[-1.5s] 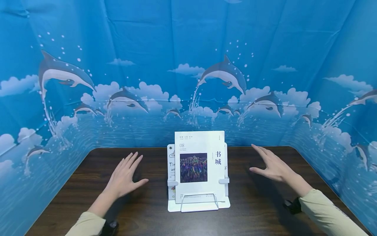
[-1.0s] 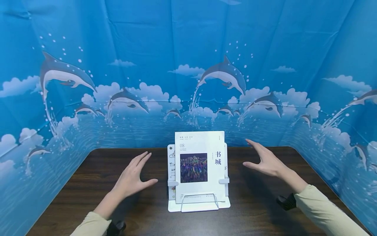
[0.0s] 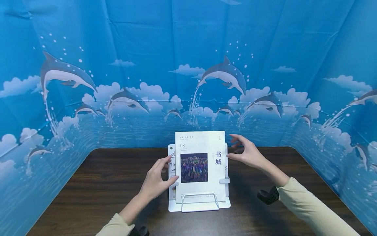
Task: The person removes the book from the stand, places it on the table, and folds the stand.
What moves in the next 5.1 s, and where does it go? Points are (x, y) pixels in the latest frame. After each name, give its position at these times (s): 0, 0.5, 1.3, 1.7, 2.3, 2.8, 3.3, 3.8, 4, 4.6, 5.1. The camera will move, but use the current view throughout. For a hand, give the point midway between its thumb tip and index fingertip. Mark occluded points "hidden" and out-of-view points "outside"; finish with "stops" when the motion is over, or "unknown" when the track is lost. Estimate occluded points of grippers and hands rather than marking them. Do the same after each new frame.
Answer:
white book with dark cover picture: (200, 167) (200, 166) (200, 167) (201, 167) (201, 168) (202, 168) (202, 168) (200, 166) (200, 166) (200, 162) (198, 156)
left hand: (170, 166) (174, 168) (174, 167) (173, 167) (173, 168) (174, 169) (174, 169) (173, 165) (173, 165) (171, 162) (169, 157)
right hand: (224, 144) (219, 142) (219, 142) (219, 144) (220, 152) (220, 158) (220, 159) (218, 157) (219, 157) (218, 153) (218, 146)

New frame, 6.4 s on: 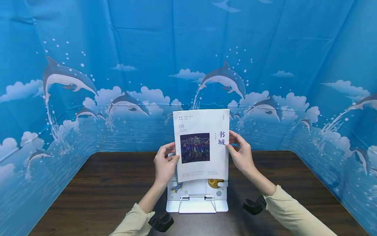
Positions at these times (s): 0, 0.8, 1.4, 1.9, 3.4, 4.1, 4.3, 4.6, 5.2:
white book with dark cover picture: (202, 145) (218, 155) (238, 167) (250, 174) (268, 193) (267, 198) stops
left hand: (173, 150) (189, 157) (209, 167) (221, 174) (241, 192) (242, 198) stops
right hand: (223, 138) (238, 142) (254, 153) (265, 160) (279, 182) (278, 186) stops

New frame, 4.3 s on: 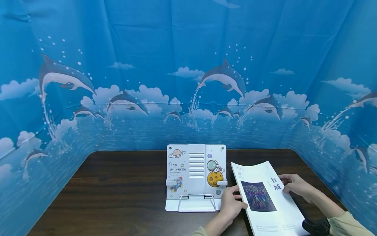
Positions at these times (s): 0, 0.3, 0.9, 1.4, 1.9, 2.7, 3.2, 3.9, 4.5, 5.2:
left hand: (241, 197) (241, 197) (241, 199) (240, 201) (240, 202) (239, 202) (246, 198) (196, 180) (152, 164) (155, 167)
right hand: (277, 185) (277, 185) (277, 186) (278, 188) (278, 189) (277, 188) (272, 178) (254, 171) (237, 165) (222, 167)

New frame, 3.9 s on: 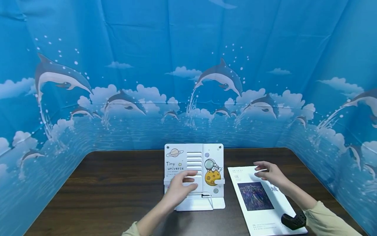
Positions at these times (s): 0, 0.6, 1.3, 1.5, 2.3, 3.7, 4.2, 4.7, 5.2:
left hand: (194, 179) (149, 163) (153, 166) (154, 167) (161, 168) (160, 170) (160, 176) (163, 182) (163, 186)
right hand: (251, 170) (234, 164) (220, 166) (218, 166) (217, 167) (216, 165) (214, 161) (213, 159) (210, 158)

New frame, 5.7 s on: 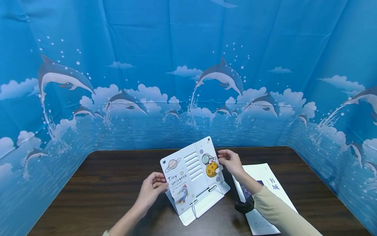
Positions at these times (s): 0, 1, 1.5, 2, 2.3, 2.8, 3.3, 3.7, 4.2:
left hand: (163, 180) (161, 161) (161, 161) (161, 162) (160, 163) (160, 169) (162, 173) (164, 177) (167, 181)
right hand: (214, 156) (202, 198) (199, 195) (199, 195) (199, 195) (199, 195) (201, 193) stops

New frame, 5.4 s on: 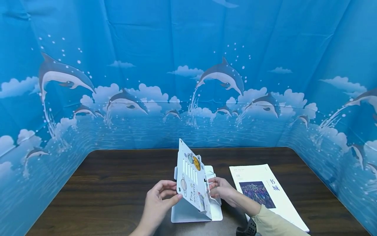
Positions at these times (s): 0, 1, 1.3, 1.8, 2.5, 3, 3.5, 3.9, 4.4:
right hand: (204, 189) (205, 189) (204, 181) (193, 178) (175, 187) (175, 186) (177, 185) stops

